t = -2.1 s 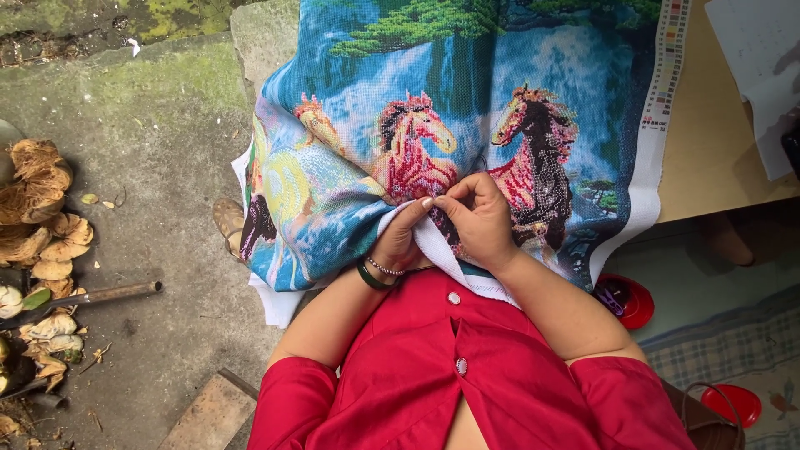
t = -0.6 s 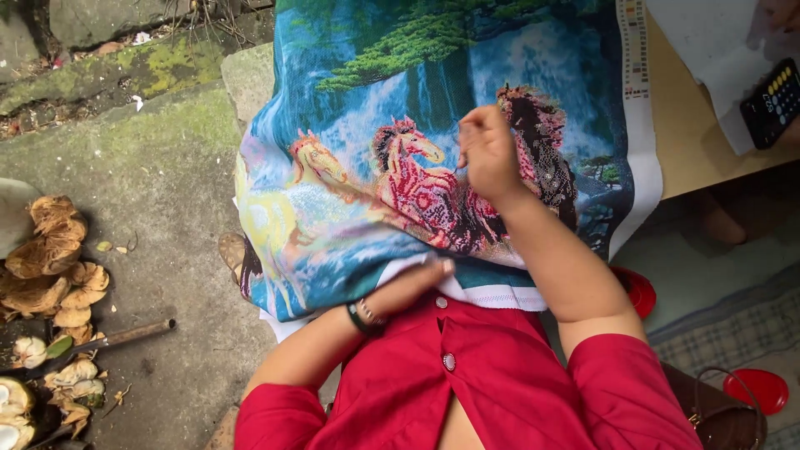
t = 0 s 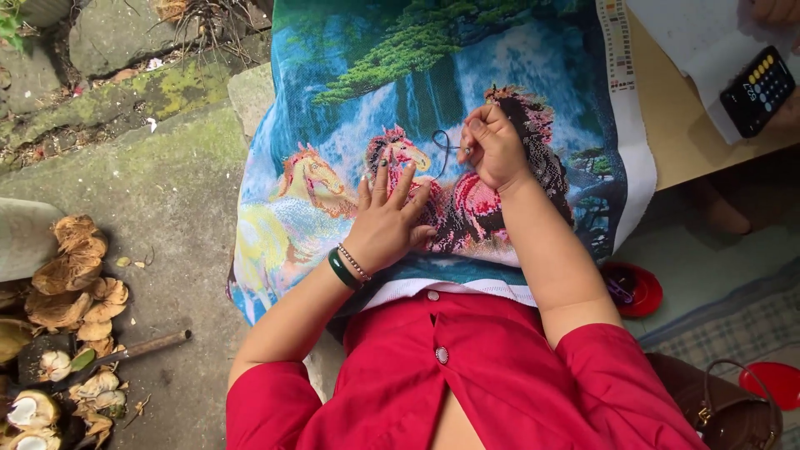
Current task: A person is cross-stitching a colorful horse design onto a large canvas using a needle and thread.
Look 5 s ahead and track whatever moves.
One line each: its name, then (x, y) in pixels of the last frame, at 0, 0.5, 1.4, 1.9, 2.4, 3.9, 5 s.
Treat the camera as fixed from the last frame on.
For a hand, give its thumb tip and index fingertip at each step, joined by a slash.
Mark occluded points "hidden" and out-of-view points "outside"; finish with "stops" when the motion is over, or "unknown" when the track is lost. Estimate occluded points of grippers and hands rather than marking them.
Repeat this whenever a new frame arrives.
needle with dark thread: (460, 148) (458, 149) (461, 155) (530, 197) (538, 192) (540, 189) (540, 185)
left hand: (435, 231)/(427, 186) (433, 249)/(435, 211) (399, 204)/(375, 173) (399, 206)/(388, 179) (397, 212)/(389, 188) (395, 211)/(389, 190) (418, 239)/(396, 185)
right hand: (470, 116)/(470, 117) (470, 117)/(469, 115) (469, 130)/(471, 127) (542, 173)/(544, 170) (563, 158)/(563, 155) stops

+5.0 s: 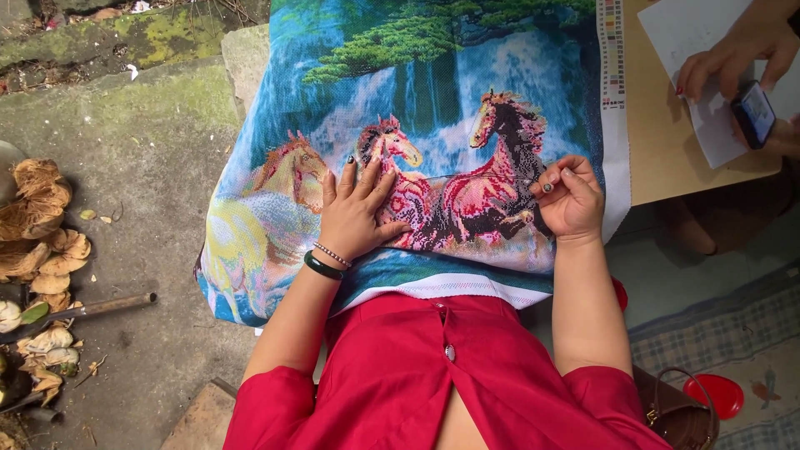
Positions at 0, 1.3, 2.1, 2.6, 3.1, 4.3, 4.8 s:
needle with dark thread: (534, 189) (413, 188) (431, 199) (416, 205) (416, 208) (410, 209) (400, 202)
left hand: (411, 229)/(394, 172) (362, 317)/(342, 281) (400, 190)/(398, 191) (401, 194)/(401, 201) (406, 207)/(405, 206) stops
right hand: (564, 167)/(564, 162) (422, 188)/(414, 188) (444, 198)/(438, 197) (426, 208)/(418, 202) (421, 208)/(418, 206) (415, 203)/(416, 202) (403, 198)/(403, 200)

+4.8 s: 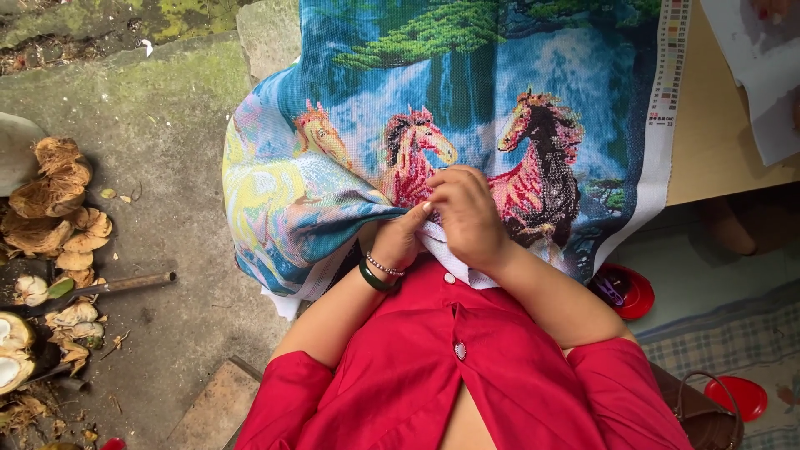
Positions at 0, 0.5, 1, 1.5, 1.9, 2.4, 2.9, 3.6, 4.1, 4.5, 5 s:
needle with dark thread: (429, 200) (653, 296) (441, 200) (442, 202) (441, 201) (440, 200) (436, 196) (579, 142) (449, 202) (437, 213) (465, 195)
left hand: (431, 199)/(435, 198) (425, 195)/(425, 183) (435, 188)/(432, 186) (436, 187)/(435, 193) (434, 187)/(433, 187) (433, 190)/(432, 189) (437, 192)/(436, 190) (430, 197)/(431, 196) (438, 191)/(435, 193) (425, 187)/(424, 197) (440, 190)/(443, 198)
right hand: (432, 196)/(432, 198) (739, 316)/(772, 328) (450, 199)/(446, 193) (450, 202)/(446, 198) (449, 200)/(444, 197) (445, 196)/(445, 196) (442, 194)/(443, 187) (657, 140)/(669, 142) (462, 204)/(450, 198) (441, 213)/(439, 210) (470, 187)/(467, 185)

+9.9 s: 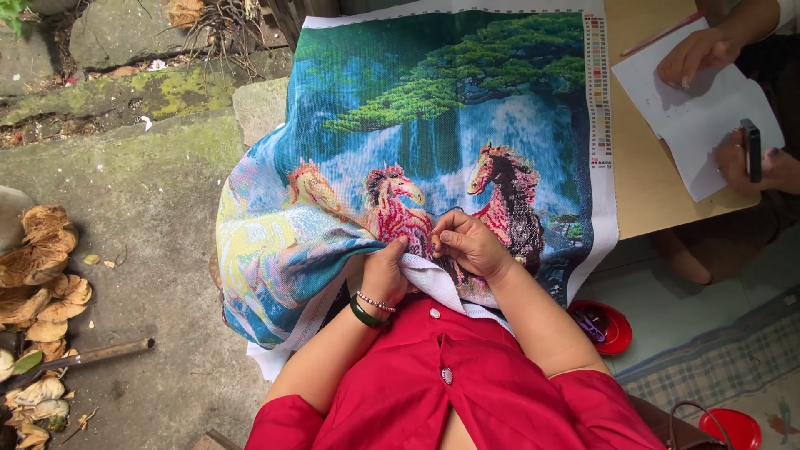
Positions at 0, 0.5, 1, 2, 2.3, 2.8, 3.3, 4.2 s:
needle with dark thread: (435, 238) (423, 242) (420, 240) stops
right hand: (439, 233)/(435, 228) (427, 239)/(426, 235) (426, 240)/(424, 237) (426, 239)/(423, 237) stops

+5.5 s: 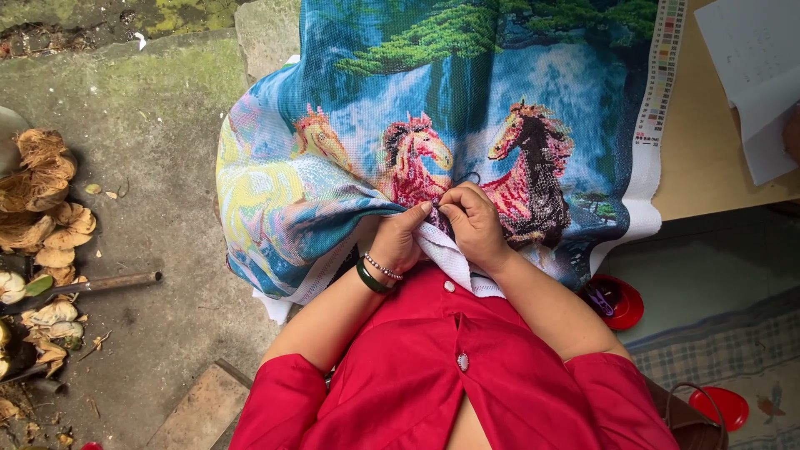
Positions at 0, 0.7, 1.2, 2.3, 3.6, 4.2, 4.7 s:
left hand: (435, 198)/(431, 192) (437, 209)/(437, 208) (438, 211)/(439, 210) (432, 204)/(433, 201) (429, 196)/(433, 200) (429, 200)/(426, 200) (426, 203)/(423, 202)
right hand: (442, 203)/(441, 203) (450, 202)/(450, 198) (433, 196)/(432, 199) (443, 216)/(445, 215) (437, 213)/(441, 208) stops

